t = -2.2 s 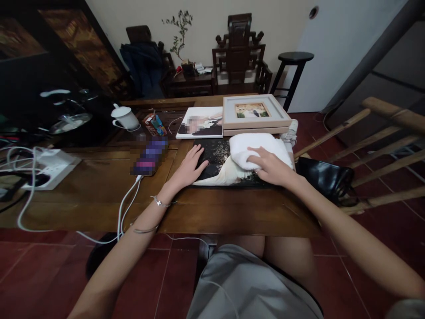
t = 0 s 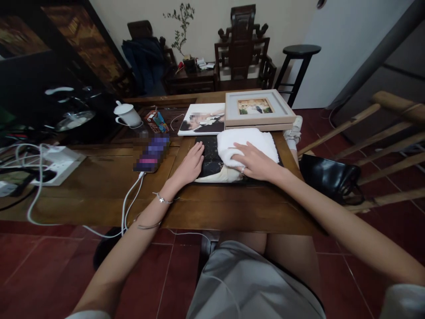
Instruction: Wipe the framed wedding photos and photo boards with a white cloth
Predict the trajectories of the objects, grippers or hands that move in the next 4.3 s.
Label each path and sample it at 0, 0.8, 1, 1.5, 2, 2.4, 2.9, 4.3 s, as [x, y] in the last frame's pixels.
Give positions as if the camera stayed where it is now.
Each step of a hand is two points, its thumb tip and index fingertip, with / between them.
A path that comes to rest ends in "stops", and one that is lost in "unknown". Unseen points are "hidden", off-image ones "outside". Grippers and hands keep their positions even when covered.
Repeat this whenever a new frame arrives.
folded white cloth: [247, 147] [244, 170] [245, 152] [225, 167] [246, 150] [212, 135] [249, 137] [272, 138]
left hand: [203, 157]/[206, 146] [204, 157]/[207, 146] [204, 156]/[206, 146] [196, 146]/[200, 135] [207, 155]/[209, 148] stops
right hand: [237, 166]/[229, 163] [241, 197]/[226, 192] [233, 170]/[224, 164] [218, 192]/[205, 193] [232, 164]/[227, 159] [193, 135]/[191, 134] [231, 137]/[232, 142] [265, 149]/[264, 152]

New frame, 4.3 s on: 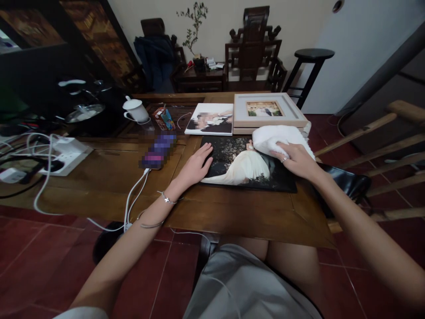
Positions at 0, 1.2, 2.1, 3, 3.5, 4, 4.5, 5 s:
folded white cloth: [282, 143] [275, 138] [268, 145] [264, 169] [262, 142] [265, 180] [259, 139] [255, 168]
right hand: [273, 153]/[271, 156] [265, 144]/[264, 149] [257, 155]/[254, 155] [254, 190]/[245, 188] [247, 149]/[245, 149] [257, 205]/[243, 199] [243, 148]/[240, 145] [243, 189]/[233, 185]

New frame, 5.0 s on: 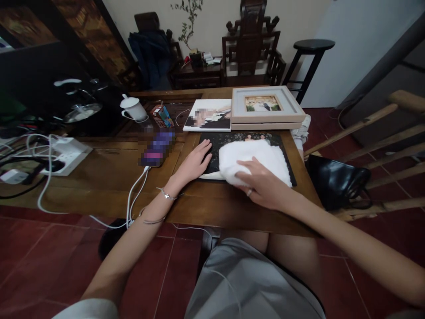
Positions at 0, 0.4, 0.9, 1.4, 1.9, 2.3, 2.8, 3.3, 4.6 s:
folded white cloth: [254, 163] [250, 158] [248, 136] [245, 173] [245, 133] [242, 157] [243, 158] [231, 149] [223, 134]
left hand: [212, 155]/[214, 145] [211, 154]/[214, 145] [211, 154]/[214, 145] [208, 153]/[213, 144] [209, 154]/[213, 144] [208, 154]/[214, 144] [209, 154]/[214, 144] [203, 142]/[207, 131] [211, 154]/[217, 149]
right hand: [242, 184]/[233, 180] [236, 176]/[229, 173] [229, 142]/[227, 142] [235, 197]/[223, 192] [227, 141]/[225, 140] [228, 176]/[220, 171] [230, 175]/[222, 170] [223, 169]/[208, 167] [213, 138]/[205, 140]

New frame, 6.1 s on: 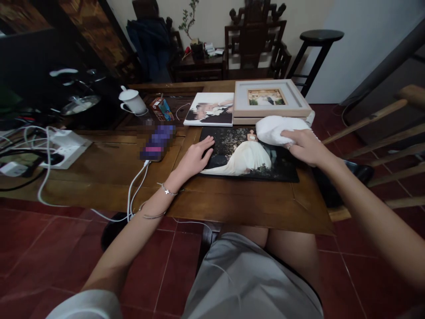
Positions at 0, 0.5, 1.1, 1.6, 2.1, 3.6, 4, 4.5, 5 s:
folded white cloth: [284, 132] [288, 139] [285, 171] [278, 128] [278, 173] [267, 162] [265, 131] [262, 173] [257, 142]
right hand: [287, 147]/[284, 147] [285, 159]/[274, 155] [290, 196]/[271, 194] [277, 143]/[271, 142] [282, 200]/[262, 197] [262, 187]/[245, 181] [260, 144]/[248, 143] [259, 201]/[242, 198] [252, 158]/[238, 156]

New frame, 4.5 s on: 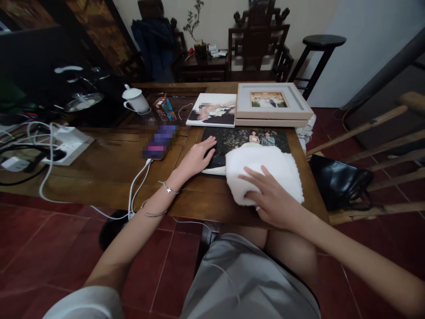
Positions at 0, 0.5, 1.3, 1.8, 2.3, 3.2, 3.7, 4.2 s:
folded white cloth: [263, 175] [259, 144] [260, 173] [254, 140] [254, 133] [246, 134] [246, 130] [246, 174]
right hand: [259, 203]/[242, 199] [254, 159]/[240, 157] [260, 201]/[240, 197] [248, 155]/[236, 154] [246, 148]/[234, 144] [239, 147]/[227, 146] [237, 143]/[226, 140] [241, 197]/[225, 195]

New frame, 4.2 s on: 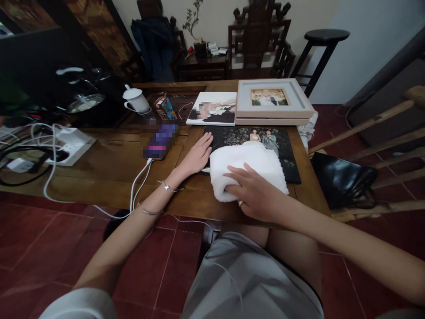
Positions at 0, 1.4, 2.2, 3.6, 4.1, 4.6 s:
folded white cloth: [247, 172] [255, 152] [248, 130] [288, 133] [297, 163] [288, 140]
left hand: [212, 148]/[216, 137] [218, 154]/[221, 141] [217, 154]/[220, 142] [216, 149]/[216, 135] stops
right hand: [242, 196]/[225, 193] [254, 166]/[242, 169] [238, 137]/[230, 138] [288, 150]/[286, 150] [298, 190]/[284, 186] [290, 158]/[282, 158]

